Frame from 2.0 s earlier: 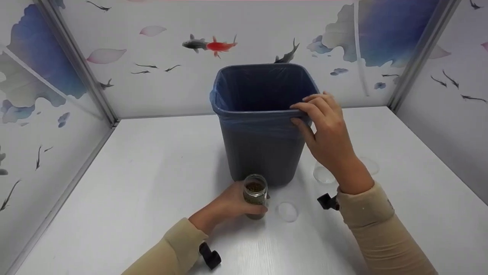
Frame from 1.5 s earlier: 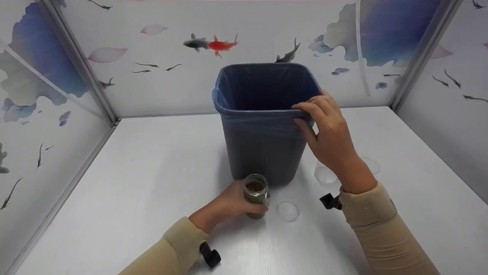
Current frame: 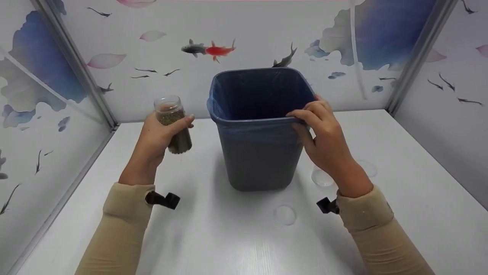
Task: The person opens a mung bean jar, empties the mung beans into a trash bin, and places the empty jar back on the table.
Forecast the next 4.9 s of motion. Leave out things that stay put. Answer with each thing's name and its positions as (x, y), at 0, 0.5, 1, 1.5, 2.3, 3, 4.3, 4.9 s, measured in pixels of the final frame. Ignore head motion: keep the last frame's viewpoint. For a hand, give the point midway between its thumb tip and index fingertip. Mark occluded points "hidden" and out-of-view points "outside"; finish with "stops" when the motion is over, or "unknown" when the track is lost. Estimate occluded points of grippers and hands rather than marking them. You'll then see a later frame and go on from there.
clear plastic jar: (174, 125) (182, 98) (185, 83) (199, 68) (212, 72) stops
left hand: (191, 114) (199, 93) (202, 83) (213, 73) (223, 78) (220, 76) (221, 73) (222, 72)

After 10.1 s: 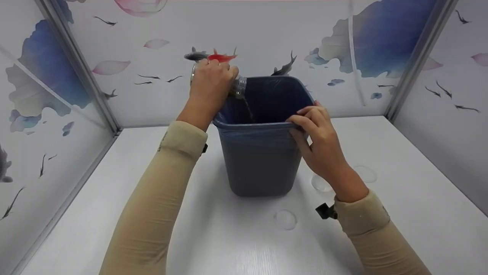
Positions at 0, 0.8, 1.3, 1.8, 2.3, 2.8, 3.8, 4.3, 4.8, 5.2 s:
clear plastic jar: (219, 80) (222, 79) (222, 79) (223, 79) (223, 80) (225, 79) (227, 81) stops
left hand: (231, 78) (234, 81) (234, 81) (235, 80) (235, 81) (236, 80) (239, 84) (243, 84) (246, 84) (243, 87)

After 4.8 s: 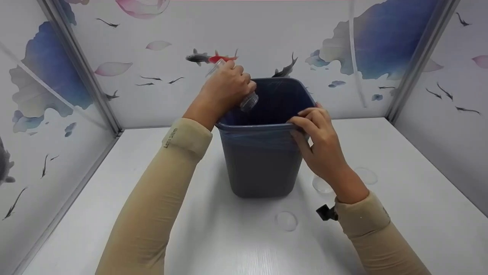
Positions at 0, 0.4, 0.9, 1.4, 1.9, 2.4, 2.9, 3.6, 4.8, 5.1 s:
clear plastic jar: (232, 84) (230, 85) (232, 87) (233, 86) (231, 83) (211, 74) (189, 107) (192, 153) (256, 207) (260, 210)
left hand: (247, 85) (244, 89) (246, 90) (246, 88) (244, 84) (222, 75) (205, 102) (209, 144) (270, 203) (273, 207)

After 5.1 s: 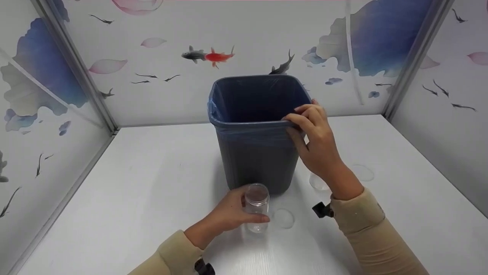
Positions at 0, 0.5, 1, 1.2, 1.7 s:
left hand: (270, 204) (266, 204) (229, 198) (207, 177) (182, 153)

